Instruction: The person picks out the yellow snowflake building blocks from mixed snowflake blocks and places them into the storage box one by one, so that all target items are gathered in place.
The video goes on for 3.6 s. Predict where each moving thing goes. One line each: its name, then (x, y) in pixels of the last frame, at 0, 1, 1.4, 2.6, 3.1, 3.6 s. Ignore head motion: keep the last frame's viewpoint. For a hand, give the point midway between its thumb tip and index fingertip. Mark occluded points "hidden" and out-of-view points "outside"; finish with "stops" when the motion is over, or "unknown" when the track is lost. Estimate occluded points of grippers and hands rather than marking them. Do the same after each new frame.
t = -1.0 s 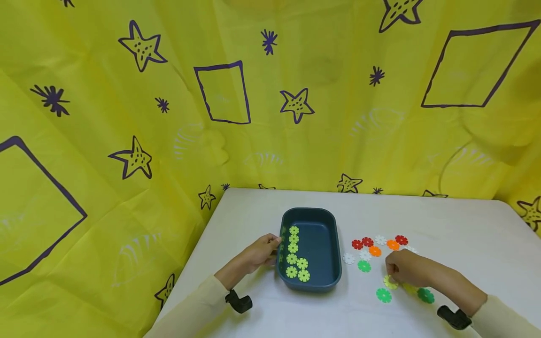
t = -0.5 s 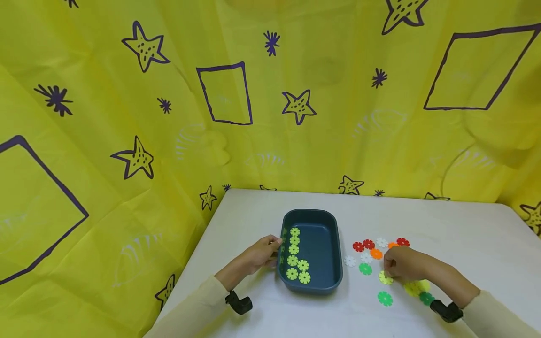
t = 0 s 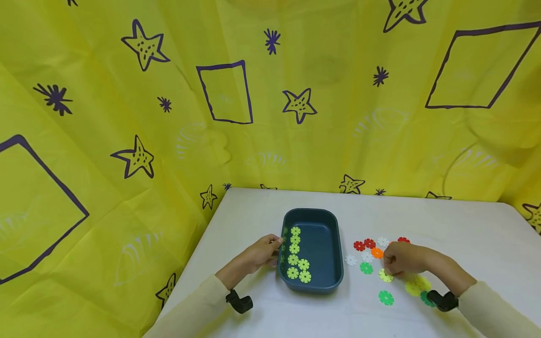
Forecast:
yellow snowflake block: (385, 275) (365, 241) (338, 234) (308, 249) (306, 250) (304, 252)
right hand: (393, 273) (372, 241) (345, 234) (313, 248) stops

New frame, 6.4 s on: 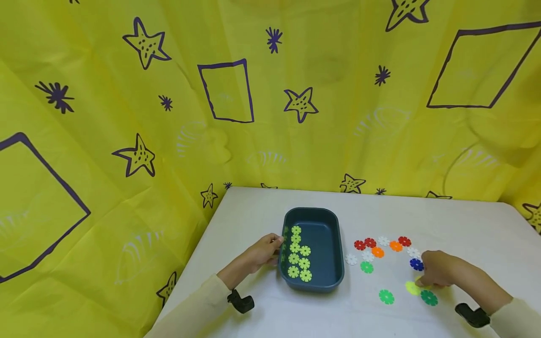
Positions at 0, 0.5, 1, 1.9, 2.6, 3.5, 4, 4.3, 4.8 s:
yellow snowflake block: hidden hidden (419, 279) (396, 271) (380, 250) (333, 223) (314, 233) (308, 236) (308, 238)

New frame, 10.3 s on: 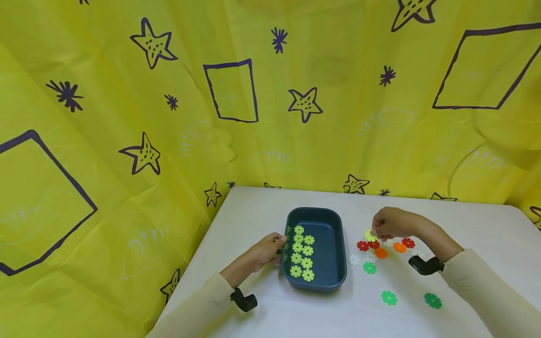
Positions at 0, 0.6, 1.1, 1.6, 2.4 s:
yellow snowflake block: (371, 235) (325, 222) (315, 226) (311, 228) hidden
right hand: (380, 236) (332, 224) (321, 226) (318, 227) unknown

